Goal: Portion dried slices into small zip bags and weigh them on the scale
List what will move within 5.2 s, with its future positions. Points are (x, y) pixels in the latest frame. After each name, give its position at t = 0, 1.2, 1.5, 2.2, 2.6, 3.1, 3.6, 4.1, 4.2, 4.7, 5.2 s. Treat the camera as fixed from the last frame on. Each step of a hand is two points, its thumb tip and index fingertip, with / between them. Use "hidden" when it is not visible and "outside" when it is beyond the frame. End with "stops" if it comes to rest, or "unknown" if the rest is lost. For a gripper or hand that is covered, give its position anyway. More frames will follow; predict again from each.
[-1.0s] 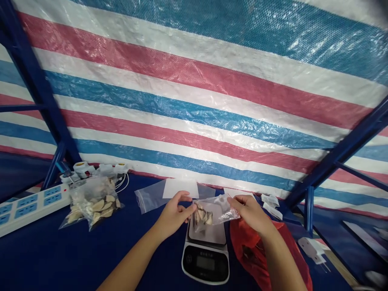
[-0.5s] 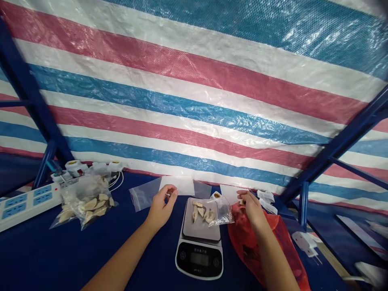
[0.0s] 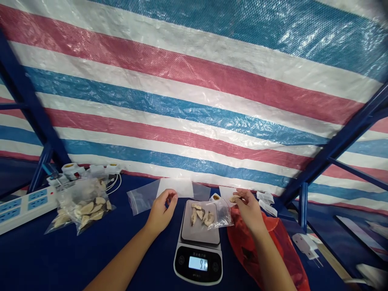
pale dried slice: (235, 198) (229, 197) hidden hidden hidden hidden (225, 198) (230, 211) (229, 211) (215, 216) (215, 216)
left hand: (176, 195)/(177, 196) (178, 199)/(165, 208) (178, 198)/(165, 208) (179, 196)/(171, 204) (178, 196)/(171, 204) (178, 196)/(171, 204) (179, 198)/(172, 205) (188, 210)/(189, 206) (188, 209)/(188, 206) (183, 201)/(182, 200) (178, 196)/(178, 197)
right hand: (234, 196)/(236, 192) (231, 195)/(233, 196) (219, 199)/(222, 197) (224, 206)/(218, 198) (223, 211)/(215, 201) (216, 215)/(209, 206) (226, 201)/(228, 200) (231, 210)/(234, 211) (232, 210)/(236, 211) (235, 197)/(234, 201) (224, 201)/(227, 199)

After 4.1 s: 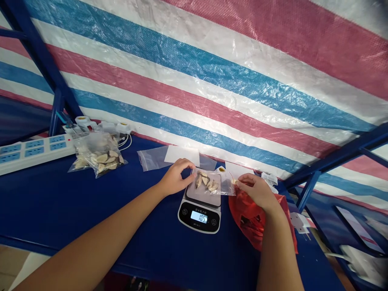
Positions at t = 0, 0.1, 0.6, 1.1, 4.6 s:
clear zip bag of pale slices: (213, 183) (213, 183) (214, 183) (213, 183) (91, 158)
clear zip bag for darker slices: (153, 158) (153, 158) (153, 158) (153, 158) (240, 290)
pale dried slice: (234, 182) (234, 182) (219, 184) (219, 184) hidden
left hand: (194, 174)/(195, 171) (194, 174)/(194, 171) (190, 166)/(189, 165) (185, 161)/(185, 162) (265, 268)/outside
right hand: (236, 182)/(238, 183) (237, 181)/(240, 184) (243, 170)/(239, 175) (231, 172)/(233, 172) (254, 284)/outside

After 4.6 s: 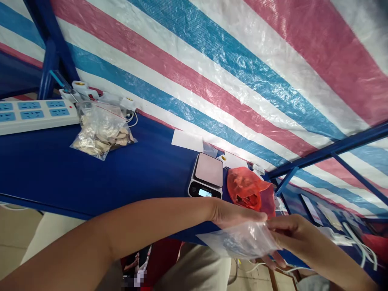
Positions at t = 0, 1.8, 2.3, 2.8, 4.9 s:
clear zip bag for darker slices: (242, 240) (228, 259) stops
left hand: (269, 222)/(280, 259) (244, 269)/(264, 271) (255, 268)/(268, 267) (253, 266)/(270, 263) (263, 267)/(268, 263)

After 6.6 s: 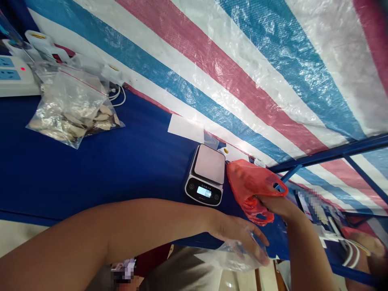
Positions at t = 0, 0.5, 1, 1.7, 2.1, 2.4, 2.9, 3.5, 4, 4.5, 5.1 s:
clear zip bag for darker slices: (233, 253) (241, 245) (239, 247) (237, 249) stops
handful of dark dried slices: hidden (262, 223) (268, 234) (238, 251) (237, 250) (237, 250) stops
left hand: (258, 270)/(266, 249) (261, 263)/(266, 246) unknown

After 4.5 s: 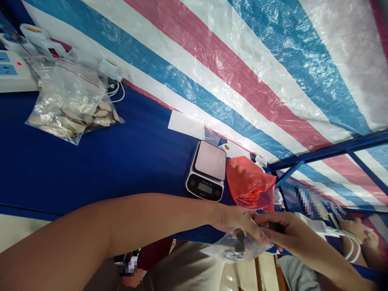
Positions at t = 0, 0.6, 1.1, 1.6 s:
clear zip bag for darker slices: (238, 243) (235, 245) (246, 212) (255, 184)
handful of dark dried slices: (236, 244) (235, 246) (233, 207) (232, 176)
left hand: (267, 250)/(270, 239) (267, 247)/(273, 234) (262, 201)/(272, 231) (264, 220)/(257, 230)
right hand: (255, 229)/(252, 234) (269, 244)/(255, 237) unknown

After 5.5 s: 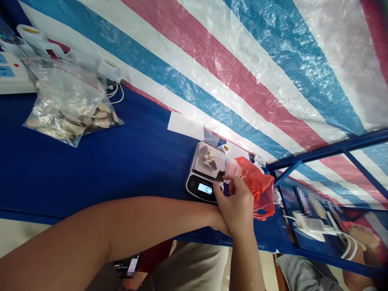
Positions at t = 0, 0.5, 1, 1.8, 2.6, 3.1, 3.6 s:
dark dried slice: (221, 175) (221, 176) (255, 187) (238, 175) (220, 168) stops
right hand: (218, 183)/(222, 180) (219, 180)/(218, 179) (260, 188)/(262, 189) (240, 179)/(240, 176) (245, 192)/(257, 212) (240, 192)/(241, 194) (238, 164)/(238, 162)

